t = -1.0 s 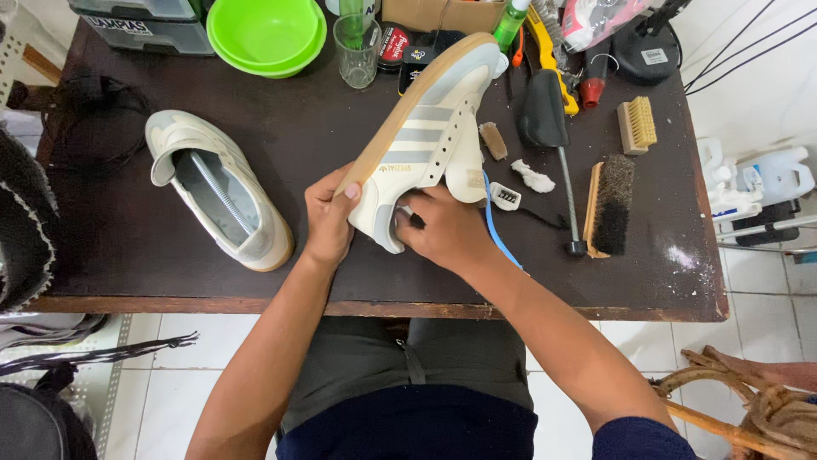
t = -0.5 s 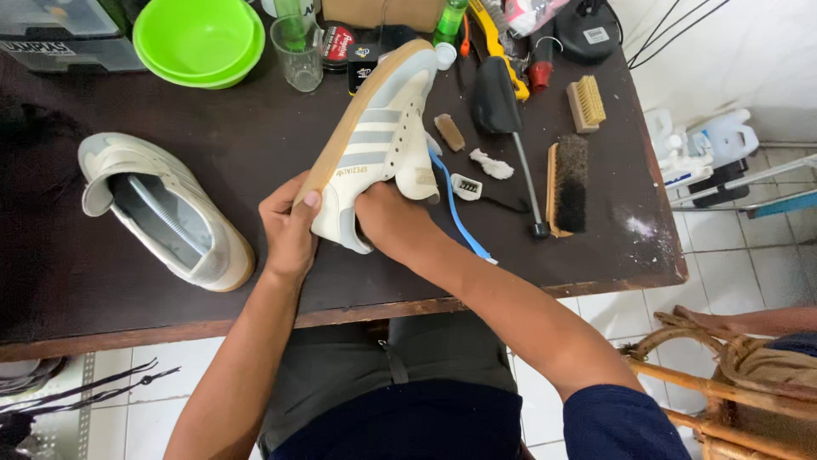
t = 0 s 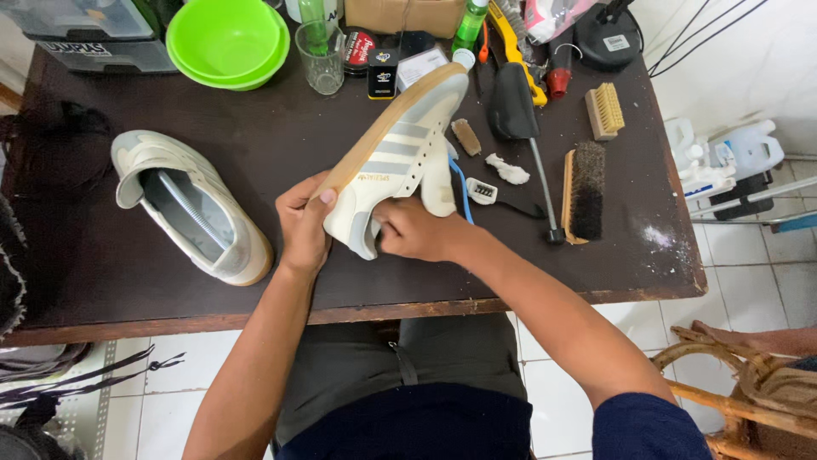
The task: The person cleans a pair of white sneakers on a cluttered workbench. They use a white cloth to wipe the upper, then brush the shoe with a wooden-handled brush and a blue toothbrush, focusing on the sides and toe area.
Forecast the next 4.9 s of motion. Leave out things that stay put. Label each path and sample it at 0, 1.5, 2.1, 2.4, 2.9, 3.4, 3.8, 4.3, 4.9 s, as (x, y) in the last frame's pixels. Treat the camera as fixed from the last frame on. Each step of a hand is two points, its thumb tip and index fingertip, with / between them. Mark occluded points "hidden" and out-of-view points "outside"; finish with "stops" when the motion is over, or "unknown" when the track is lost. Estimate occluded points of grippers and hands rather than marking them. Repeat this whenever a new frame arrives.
white sneaker with grey stripes: (396, 153) (394, 156) (387, 142) (371, 130) (327, 105) (386, 153) (355, 190) (317, 200) (341, 233)
blue long-handled brush: (462, 189) (462, 189) (462, 189) (462, 189) (489, 174) (469, 254) (460, 252) (485, 214) (495, 218)
left hand: (338, 194)/(342, 177) (327, 192)/(339, 187) (313, 195)/(332, 193) (304, 191)/(327, 179) (289, 194)/(305, 142) (341, 211)/(337, 168) (329, 248)/(318, 207) (278, 267)/(292, 229) (306, 268)/(329, 235)
right hand: (378, 224)/(391, 234) (406, 267)/(418, 271) (359, 228)/(365, 228) (401, 238)/(418, 251) (490, 233)/(485, 208) (470, 265)/(461, 257) (479, 263)/(474, 258) (501, 244)/(500, 229) (394, 327)/(399, 223)

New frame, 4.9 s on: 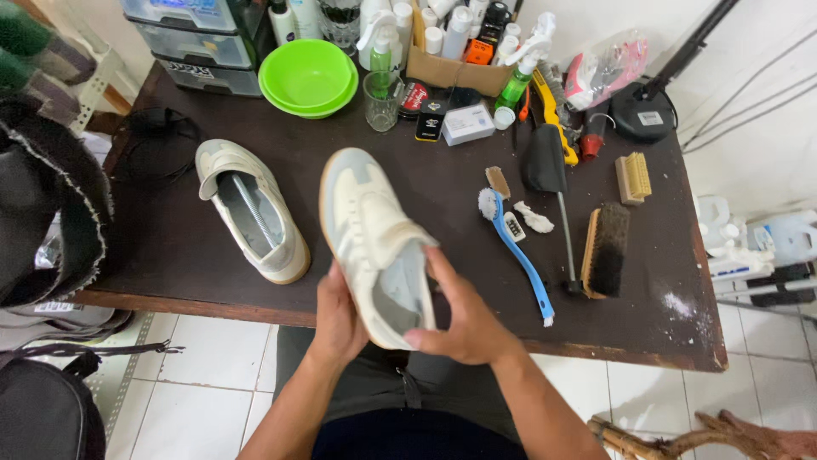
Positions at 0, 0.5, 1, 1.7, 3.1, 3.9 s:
white sneaker with grey stripes: (375, 245) (379, 222) (375, 222) (368, 215) (367, 230) (367, 230)
black shoe tree with metal rod: (550, 181) (550, 181) (533, 190) (501, 221) (394, 213) (394, 213)
left hand: (339, 273)/(363, 247) (336, 224)/(373, 211) (326, 213)/(372, 201) (324, 219)/(367, 199) (334, 283)/(307, 262) (299, 256)/(231, 243)
right hand: (411, 333)/(428, 243) (571, 243)/(576, 229) (577, 274)/(567, 239) (507, 312)/(498, 296) (391, 263)/(379, 260) (254, 257)/(259, 221)

